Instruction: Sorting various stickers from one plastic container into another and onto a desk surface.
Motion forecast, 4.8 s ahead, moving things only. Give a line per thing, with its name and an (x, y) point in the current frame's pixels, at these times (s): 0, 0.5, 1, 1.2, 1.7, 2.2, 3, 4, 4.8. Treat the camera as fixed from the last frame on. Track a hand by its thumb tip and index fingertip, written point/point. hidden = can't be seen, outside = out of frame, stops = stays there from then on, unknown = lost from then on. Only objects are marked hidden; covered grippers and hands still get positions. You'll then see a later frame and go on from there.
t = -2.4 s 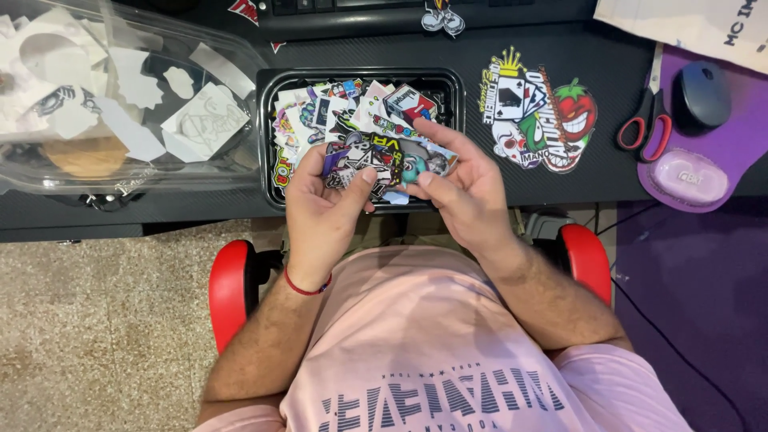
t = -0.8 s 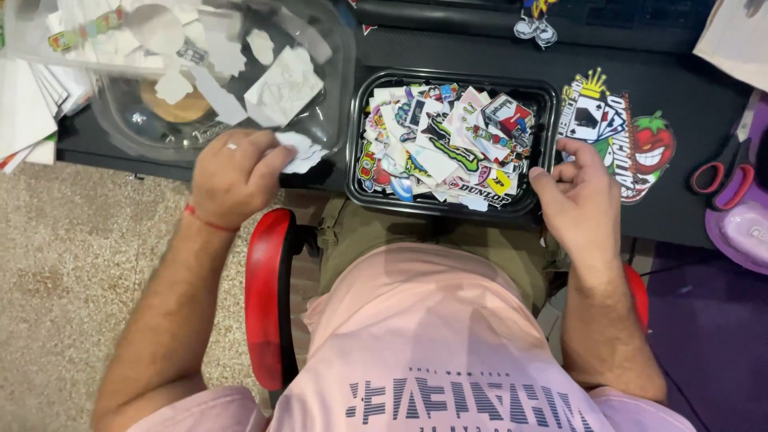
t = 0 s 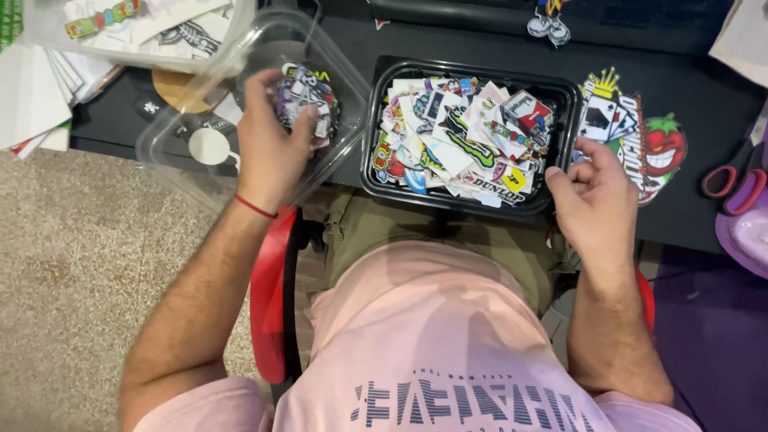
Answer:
black plastic tray: (472, 139) (467, 141) (478, 137) (485, 132) (480, 135) (468, 138) (475, 121) stops
clear plastic container: (254, 122) (267, 128) (278, 142) (271, 121) (289, 120) (298, 98) stops
translucent tub of large stickers: (138, 22) (145, 27) (110, 9) (104, 11) (187, 25) stops
bunch of black, white and purple stickers: (305, 103) (323, 60) stops
sticker bunch with red cigarette-pack design: (526, 114) (526, 114) (526, 114) (526, 114) (526, 114) (526, 114) (490, 176) (496, 180) (493, 181)
left hand: (311, 110)/(281, 76) (130, 62)/(154, 33) (136, 47)/(123, 55) (144, 40)/(98, 17) (226, 128)/(207, 93) (234, 92)/(207, 82) (463, 181)/(463, 167) (476, 202)/(476, 210) (465, 196)/(468, 190)
right hand: (555, 168)/(574, 144) (540, 178)/(606, 138) (340, 193)/(320, 179) (334, 158)/(328, 150) (372, 167)/(338, 133) (573, 159)/(575, 134) (511, 204)/(525, 181) (524, 171)/(513, 151) (499, 189)/(498, 180)

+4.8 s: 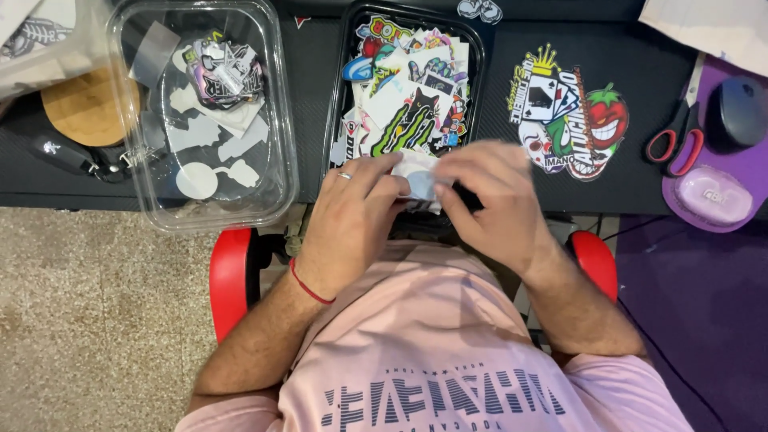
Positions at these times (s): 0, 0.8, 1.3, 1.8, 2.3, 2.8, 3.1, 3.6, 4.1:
sticker bunch with red cigarette-pack design: (416, 182) (401, 209) (222, 143) (222, 143) (222, 143) hidden hidden hidden hidden
bunch of red and yellow stickers: hidden (408, 179) (414, 193) (433, 192) (425, 195) (218, 150) (218, 158) stops
green Monster claw sticker: (406, 127) (406, 127) (406, 127) (406, 127) (406, 127) (406, 127) (401, 131) (228, 122) (208, 154)
left hand: (402, 197)/(400, 192) (373, 216)/(389, 203) (333, 179)/(310, 147) (378, 161)/(366, 124) (412, 188)/(415, 161) (227, 141)/(170, 108) (250, 148)/(193, 124) (238, 141)/(202, 112) (214, 161)/(191, 138)
right hand: (434, 186)/(431, 177) (429, 186)/(442, 163) (424, 195)/(441, 190) (456, 189)/(451, 170) (454, 197)/(455, 194) (423, 192)/(421, 147) (417, 159)/(411, 159) (399, 202)/(410, 167) (413, 204)/(413, 184)

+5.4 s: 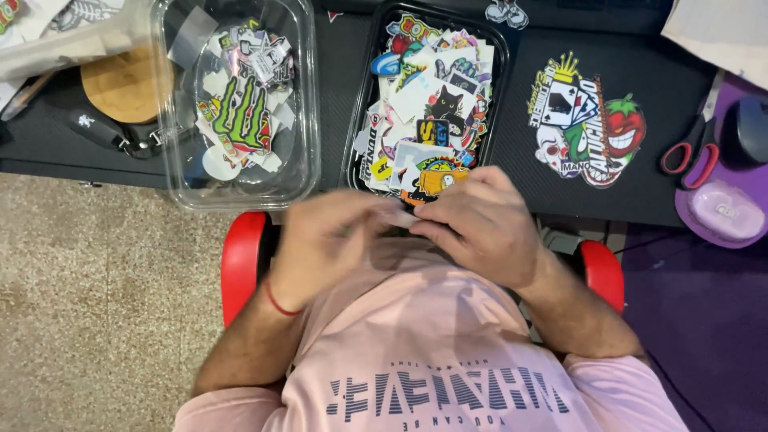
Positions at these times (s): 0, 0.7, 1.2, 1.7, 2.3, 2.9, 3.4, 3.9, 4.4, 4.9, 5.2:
cream rectangular sticker: (400, 217) (234, 126) (234, 126) (234, 126) (234, 126) (234, 126) (234, 126) (234, 126) hidden hidden hidden
sticker bunch with orange cartoon and sun: (439, 182) (433, 185) (437, 211) (434, 216) (335, 149) (259, 114) stops
blue and yellow Gas Monkey sticker: (439, 132) (439, 132) (439, 132) (433, 153) (421, 151) (421, 151) (433, 153) (359, 136) (226, 120) stops
small IMANO sticker: hidden hidden (452, 176) (452, 176) (452, 176) (452, 176) (455, 165) (572, 148) stops
small die-cut sticker with white back: hidden hidden hidden hidden hidden hidden hidden (441, 150) (441, 146) (499, 146) (497, 164)
left hand: (386, 218)/(397, 208) (407, 181)/(410, 144) (417, 221)/(417, 214) (413, 147)/(411, 132) (328, 148)/(323, 134) (400, 160)/(387, 131) (420, 149)/(434, 138) (326, 121)/(327, 111) (181, 100)/(137, 77) (428, 129)/(418, 112) (429, 119)/(425, 92)
right hand: (415, 218)/(415, 215) (448, 207)/(457, 204) (456, 209)/(459, 208) (456, 217)/(457, 220) (441, 203)/(452, 157) (437, 194)/(444, 165) (442, 178)/(455, 160) (587, 140)/(615, 123) (442, 167)/(465, 115) (519, 149)/(535, 141) (512, 166)/(521, 163)

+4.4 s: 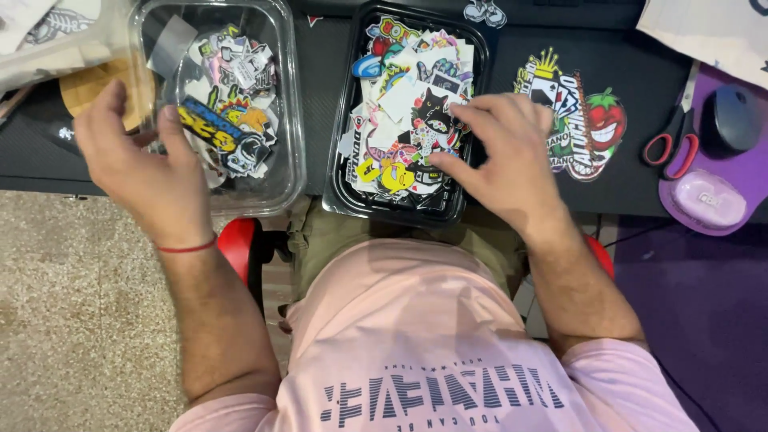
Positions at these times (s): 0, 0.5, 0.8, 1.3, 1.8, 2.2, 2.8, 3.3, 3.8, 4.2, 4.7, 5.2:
small die-cut sticker with white back: (427, 142) (485, 139) (483, 157) (444, 199) (436, 207) (428, 200) (433, 209) (435, 206) (430, 197) (434, 192) (430, 181) hidden
black cat sticker: (433, 107) (433, 107) (425, 105) (424, 194) hidden hidden hidden hidden hidden hidden hidden hidden
black square sticker with white border: (446, 83) (446, 83) (446, 83) (446, 83) (446, 83) (446, 83) (446, 83) (446, 83) (446, 83) (446, 83) (438, 99) (436, 100)
left hand: (163, 104)/(116, 81) (413, 124)/(403, 108) (415, 115)/(410, 88) (425, 182)/(431, 175) (412, 179)/(408, 178) (398, 175)/(403, 176) (392, 199)/(394, 156) (400, 198)/(400, 190) (404, 181)/(410, 173) (398, 152)/(402, 146) (413, 146)/(427, 118) (434, 176)/(431, 169)
right hand: (429, 162)/(450, 110) (505, 142)/(521, 134) (499, 159)/(507, 155) (446, 199)/(451, 205) (445, 211)/(444, 214) (443, 204)/(448, 209) (449, 211)/(446, 221) (440, 210)/(441, 205) (435, 207)/(439, 202) (431, 197)/(440, 193) (433, 198)/(440, 182) (454, 82)/(469, 67)

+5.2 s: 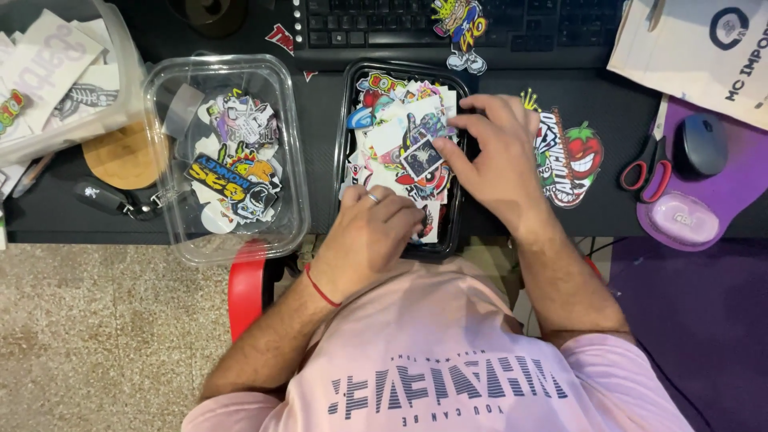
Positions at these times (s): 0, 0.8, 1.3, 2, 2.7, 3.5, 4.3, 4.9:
black square sticker with white border: (421, 158) (413, 193) (406, 218) (412, 225) (404, 227) hidden hidden hidden
dark teal and purple sticker: (427, 127) (476, 134) (504, 141) (545, 152) (545, 152) hidden hidden hidden
yellow and black bearded figure sticker: hidden (421, 157) (421, 157) (579, 153) (565, 151) stops
small brown sticker: hidden hidden hidden (420, 146) (427, 151) (411, 228) (412, 225) hidden
white BBS sticker: hidden (409, 127) (409, 127) (409, 127) (409, 127) (461, 198) (529, 166) (529, 166)
yellow sun sticker: hidden hidden hidden hidden hidden (397, 148) (408, 161) (413, 228)
Powerpuff girl sticker: hidden (428, 180) (428, 180) (428, 180) (428, 180) (428, 180) (428, 180) (457, 168)
left hand: (423, 225)/(420, 218) (402, 209)/(402, 207) (377, 205)/(391, 190) (407, 229)/(403, 211) (388, 161)/(365, 134) (391, 246)/(400, 234) (390, 163)/(386, 155) (402, 231)/(411, 218)
right hand: (437, 139)/(450, 126) (502, 144)/(507, 145) (464, 177)/(478, 134) (594, 150)/(611, 129) (426, 152)/(439, 141) (493, 204)/(499, 180) (427, 186)/(442, 147) (473, 167)/(482, 148)

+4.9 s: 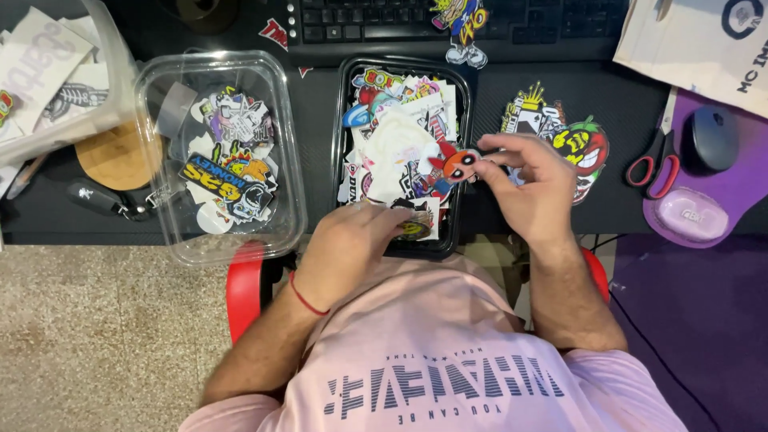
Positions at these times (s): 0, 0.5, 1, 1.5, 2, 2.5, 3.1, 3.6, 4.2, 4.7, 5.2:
Powerpuff girl sticker: (457, 163) (414, 218) (408, 221) (407, 223) hidden hidden hidden hidden hidden hidden hidden
small pink rectangular sticker: hidden hidden hidden (423, 199) (421, 205) (432, 206) (414, 241) (424, 230) (415, 237) (422, 252) (419, 258)
left hand: (401, 228)/(410, 214) (415, 233)/(410, 213) (423, 243)/(409, 241) (418, 227)/(402, 186) (418, 265)/(424, 246) (408, 257)/(403, 245) (402, 249)/(402, 241) (409, 243)/(402, 237) (407, 246)/(406, 233) (404, 258)/(403, 246) (400, 260)/(402, 245)
right hand: (474, 162)/(484, 141) (436, 187)/(456, 147) (443, 184)/(454, 168) (434, 209)/(437, 196) (426, 209)/(430, 172) (431, 210)/(442, 177) (423, 237)/(420, 234) (412, 189)/(416, 161) (436, 245)/(431, 244) (418, 226)/(408, 192) (426, 248)/(424, 247)

